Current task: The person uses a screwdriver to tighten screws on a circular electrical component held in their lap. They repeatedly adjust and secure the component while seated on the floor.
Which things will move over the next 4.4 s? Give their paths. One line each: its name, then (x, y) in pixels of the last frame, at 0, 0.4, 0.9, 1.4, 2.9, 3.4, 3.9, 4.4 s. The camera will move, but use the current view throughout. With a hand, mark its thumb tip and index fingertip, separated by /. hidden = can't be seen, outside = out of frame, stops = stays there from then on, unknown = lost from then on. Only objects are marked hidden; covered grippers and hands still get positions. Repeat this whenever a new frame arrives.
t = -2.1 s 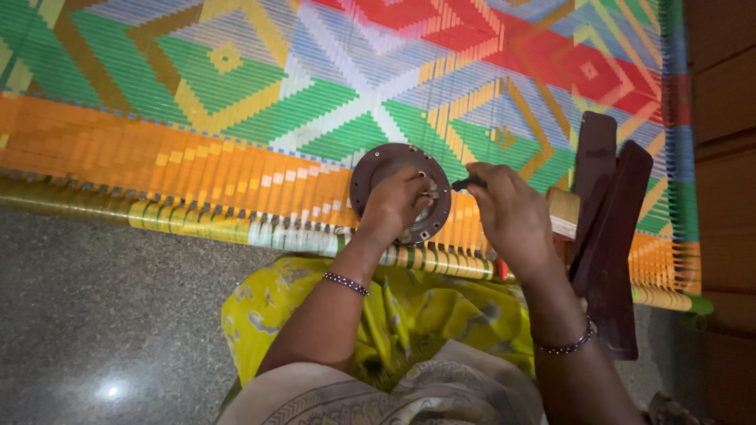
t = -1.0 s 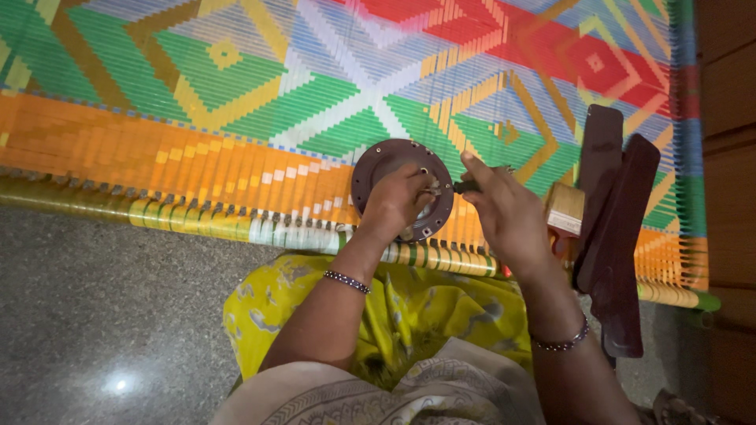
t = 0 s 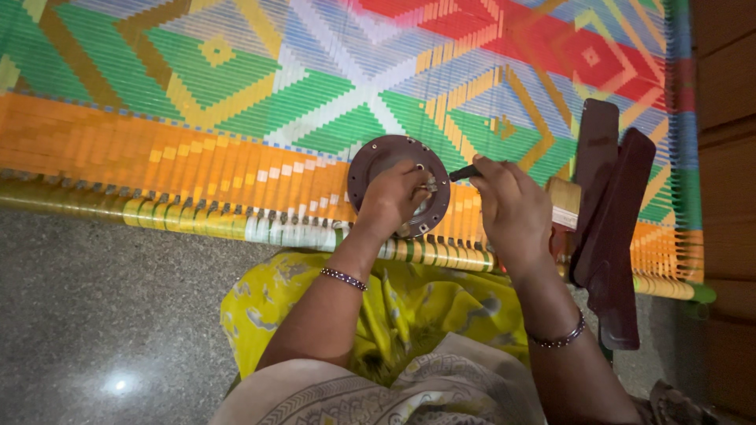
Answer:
black-handled screwdriver: (463, 174) (464, 176) (462, 181) (459, 183) (498, 190) (472, 222) (456, 201) (446, 199)
left hand: (427, 192)/(429, 178) (427, 193)/(429, 177) (427, 193)/(428, 176) (425, 194)/(428, 178) (422, 195)/(421, 181) (421, 201)/(424, 182) (419, 201)/(424, 180) (415, 206)/(425, 183)
right hand: (471, 178)/(479, 158) (469, 176)/(479, 163) (452, 187)/(472, 169) (455, 188)/(462, 169) (499, 183)/(526, 194) (488, 225)/(494, 220) (448, 207)/(450, 200) (428, 198)/(438, 192)

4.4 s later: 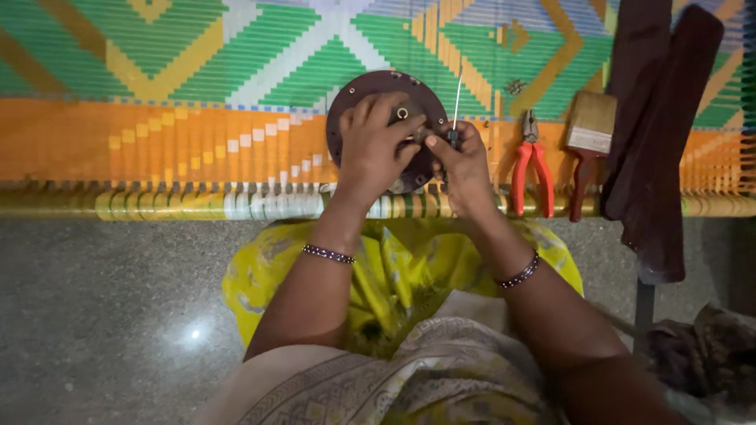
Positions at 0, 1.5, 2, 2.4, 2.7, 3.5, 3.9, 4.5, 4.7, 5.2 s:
black-handled screwdriver: (454, 136) (440, 153) (438, 152) (436, 150) (434, 149) (431, 145) (433, 144) (437, 153) (434, 145) (431, 145)
left hand: (414, 150)/(421, 121) (410, 143)/(416, 120) (413, 145)/(417, 119) (413, 145)/(418, 122) (416, 141)/(419, 118) (415, 139)/(420, 116) stops
right hand: (430, 138)/(444, 128) (472, 191)/(447, 155) (466, 184)/(446, 152) (459, 190)/(447, 150) (453, 185)/(447, 151) (456, 180)/(447, 142) (454, 176)/(448, 149) (431, 161)/(439, 151) (453, 187)/(446, 163) (438, 164)/(441, 157)

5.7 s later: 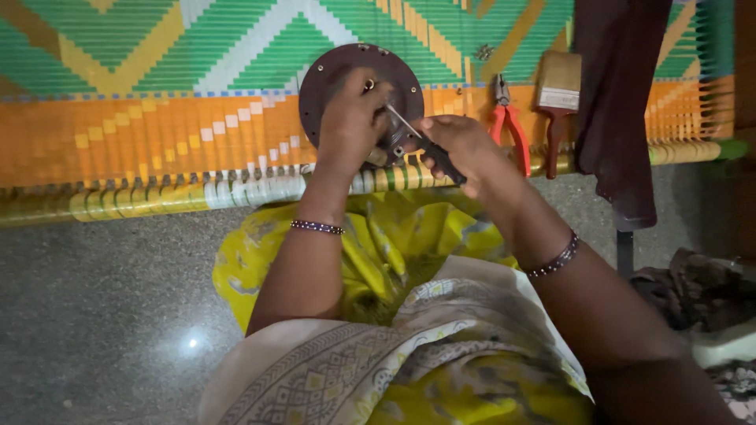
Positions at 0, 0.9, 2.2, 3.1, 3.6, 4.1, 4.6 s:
black-handled screwdriver: (423, 141) (419, 124) (414, 123) (419, 143) (424, 126) (449, 121) (420, 112)
left hand: (383, 117)/(390, 90) (390, 121)/(395, 89) (392, 115)/(396, 90) (386, 114)/(389, 84) (390, 117)/(394, 87) (392, 123)/(401, 89) (391, 128)/(403, 78)
right hand: (424, 127)/(414, 132) (433, 149)/(426, 125) (426, 155)/(429, 141) (427, 130)/(415, 138) (440, 152)/(432, 126) (456, 139)/(456, 116) (399, 122)/(401, 96)

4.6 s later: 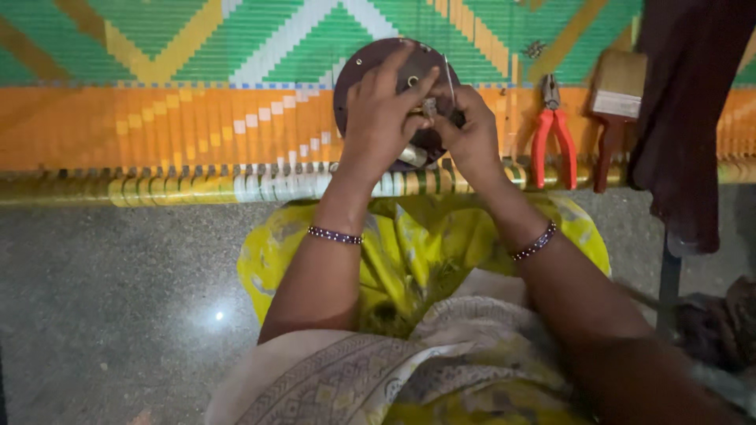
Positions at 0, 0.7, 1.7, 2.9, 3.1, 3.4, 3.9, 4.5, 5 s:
black-handled screwdriver: (455, 109) (461, 103) (457, 105) (455, 109) (453, 109) (450, 108) (486, 102) (466, 128) (464, 127)
left hand: (423, 125)/(438, 71) (420, 117)/(419, 98) (415, 122)/(411, 113) (420, 125)/(424, 91) (423, 125)/(425, 92) (422, 127)/(421, 96) (418, 122)/(419, 96) (424, 126)/(424, 98) (422, 126)/(429, 98)
right hand: (431, 119)/(435, 90) (433, 117)/(433, 91) (429, 120)/(428, 97) (428, 126)/(428, 102) (431, 122)/(434, 97) (431, 119)/(436, 103) (503, 134)/(494, 110) (479, 150)/(472, 128) (481, 150)/(473, 126)

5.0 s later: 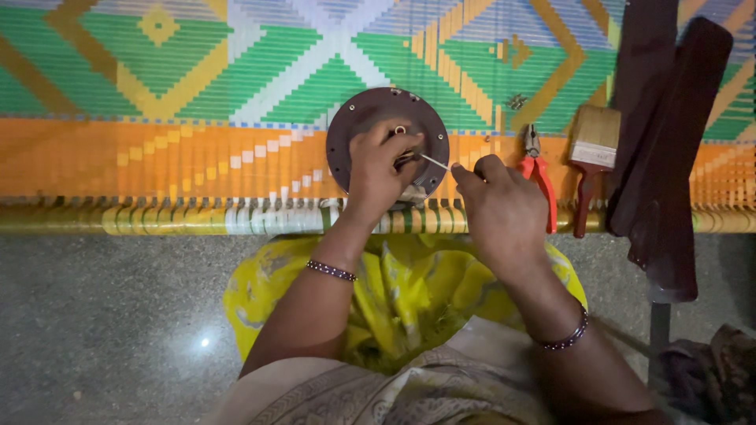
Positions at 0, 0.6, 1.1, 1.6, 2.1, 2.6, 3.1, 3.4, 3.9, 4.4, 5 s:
round brown fan motor with wired capacitor: (387, 148) (392, 144) (396, 138) (395, 138) (398, 137) stops
left hand: (412, 164)/(418, 140) (420, 160)/(427, 141) (419, 152)/(430, 136) (422, 154)/(426, 136) (422, 150)/(427, 133) (425, 152)/(431, 132) (424, 147)/(431, 129) (420, 145)/(425, 130) (419, 145)/(420, 128) (419, 146)/(419, 130) (423, 146)/(426, 131)
right hand: (465, 190)/(457, 168) (465, 206)/(459, 171) (465, 198)/(459, 173) (466, 176)/(459, 169) (461, 190)/(462, 170) (467, 192)/(463, 166) (469, 186)/(461, 173) (465, 159)/(458, 158) (449, 188)/(457, 166) (454, 189)/(456, 167) (463, 188)/(459, 176)

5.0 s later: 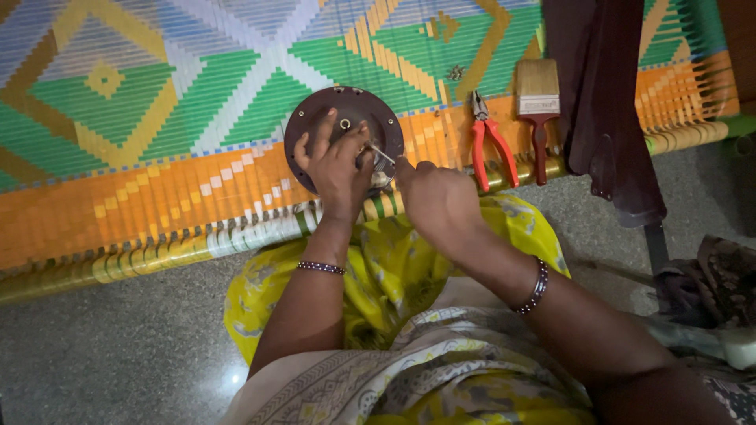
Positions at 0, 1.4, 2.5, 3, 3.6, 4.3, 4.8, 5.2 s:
black-handled screwdriver: (395, 163) (397, 169) (396, 163) (398, 163) (419, 166) (416, 138) (405, 146) (412, 142)
round brown fan motor with wired capacitor: (344, 144) (342, 143) (344, 144) (344, 144) (345, 148) (352, 136) (352, 133) (361, 136)
left hand: (370, 152)/(368, 137) (365, 146)/(359, 128) (373, 149)/(367, 130) (370, 147)/(366, 133) (369, 154)/(366, 136) (341, 173)/(330, 169) (357, 169)/(345, 157) (365, 168)/(353, 152)
right hand: (412, 183)/(408, 172) (397, 177)/(397, 171) (406, 180)/(408, 173) (403, 167)/(406, 166) (430, 156)/(418, 164) (409, 142)/(409, 137) (395, 149)/(392, 143) (398, 155)/(397, 132)

